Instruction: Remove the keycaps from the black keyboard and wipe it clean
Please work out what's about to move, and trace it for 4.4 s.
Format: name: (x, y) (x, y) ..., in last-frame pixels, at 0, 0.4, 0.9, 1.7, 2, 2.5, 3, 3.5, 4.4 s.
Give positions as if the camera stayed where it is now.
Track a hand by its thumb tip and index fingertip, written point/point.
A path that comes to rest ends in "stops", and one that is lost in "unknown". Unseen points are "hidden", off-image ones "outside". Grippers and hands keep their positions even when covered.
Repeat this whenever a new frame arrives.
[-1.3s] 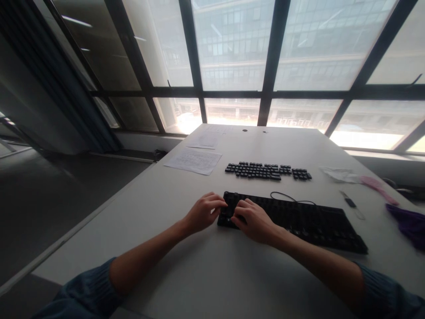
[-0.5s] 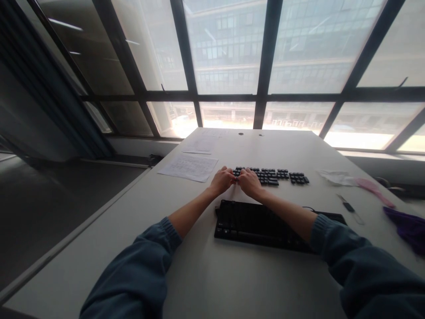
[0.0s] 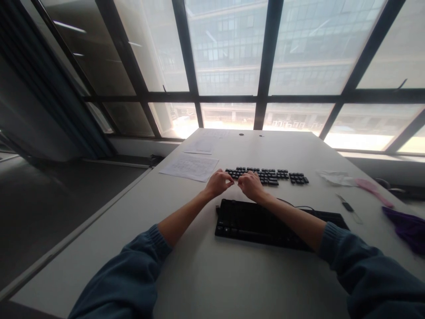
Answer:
small black keycap: (233, 182) (239, 220) (239, 223) (240, 225) (240, 225) (240, 225) hidden hidden hidden
small black keycap: (238, 183) (244, 220) (244, 223) (243, 225) (244, 225) (244, 225) hidden hidden hidden
left hand: (234, 184)/(234, 184) (239, 219)/(240, 220) (239, 225)/(240, 226) (241, 227)/(240, 229) (241, 227)/(239, 231) (242, 228)/(239, 233) (241, 227)/(238, 234) (242, 225)/(238, 231) (242, 224)/(239, 230)
right hand: (240, 183)/(240, 186) (246, 220)/(245, 221) (247, 224)/(244, 225) (246, 226)/(244, 229) (247, 229)/(247, 232) stops

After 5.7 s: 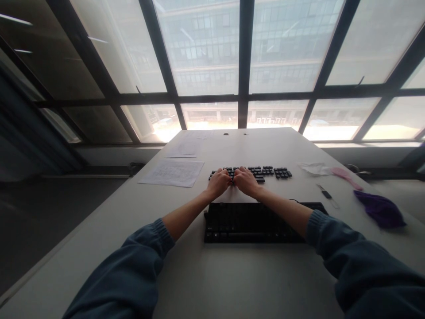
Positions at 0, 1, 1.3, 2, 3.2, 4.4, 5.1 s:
small black keycap: (231, 180) (238, 220) (240, 223) (241, 228) stops
small black keycap: (234, 180) (243, 220) (244, 223) (245, 228) stops
small black keycap: hidden (239, 183) (239, 183) (239, 183) (239, 183) (238, 182) (252, 221)
small black keycap: hidden (243, 183) (243, 183) (243, 183) (243, 183) (241, 182) (257, 221)
left hand: (232, 183)/(233, 183) (238, 222)/(239, 220) (239, 225)/(241, 225) (243, 230)/(243, 233) (241, 225)/(242, 228) (238, 182)/(239, 185) (253, 223)/(254, 224)
right hand: (235, 181)/(236, 184) (246, 221)/(245, 222) (247, 225)/(245, 225) (247, 229)/(248, 234) (246, 228)/(247, 231) (243, 181)/(242, 185) (262, 222)/(258, 223)

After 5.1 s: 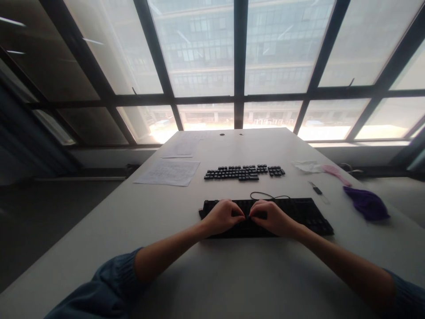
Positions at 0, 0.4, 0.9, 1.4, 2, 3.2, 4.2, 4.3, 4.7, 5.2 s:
small black keycap: (244, 217) (245, 221) (245, 223) (246, 224) (246, 224) (243, 226) hidden hidden hidden hidden
small black keycap: (249, 217) (249, 221) (249, 223) (249, 223) (250, 225) (248, 226) hidden hidden hidden hidden
small black keycap: (240, 179) (240, 179) (240, 179) (240, 179) (240, 179) (241, 179) (259, 220) stops
small black keycap: (244, 179) (244, 179) (244, 179) (244, 179) (244, 179) (244, 179) (262, 220) stops
left hand: (245, 219)/(246, 220) (244, 222)/(246, 223) (247, 227)/(246, 229) (247, 228)/(244, 232) (247, 228)/(244, 233) (241, 181)/(241, 183) (258, 220)/(256, 221) (258, 221)/(257, 222) stops
right hand: (254, 218)/(250, 219) (253, 223)/(250, 224) (253, 224)/(250, 228) (251, 225)/(256, 231) (251, 225)/(256, 231) (244, 181)/(244, 183) (263, 223)/(260, 221) stops

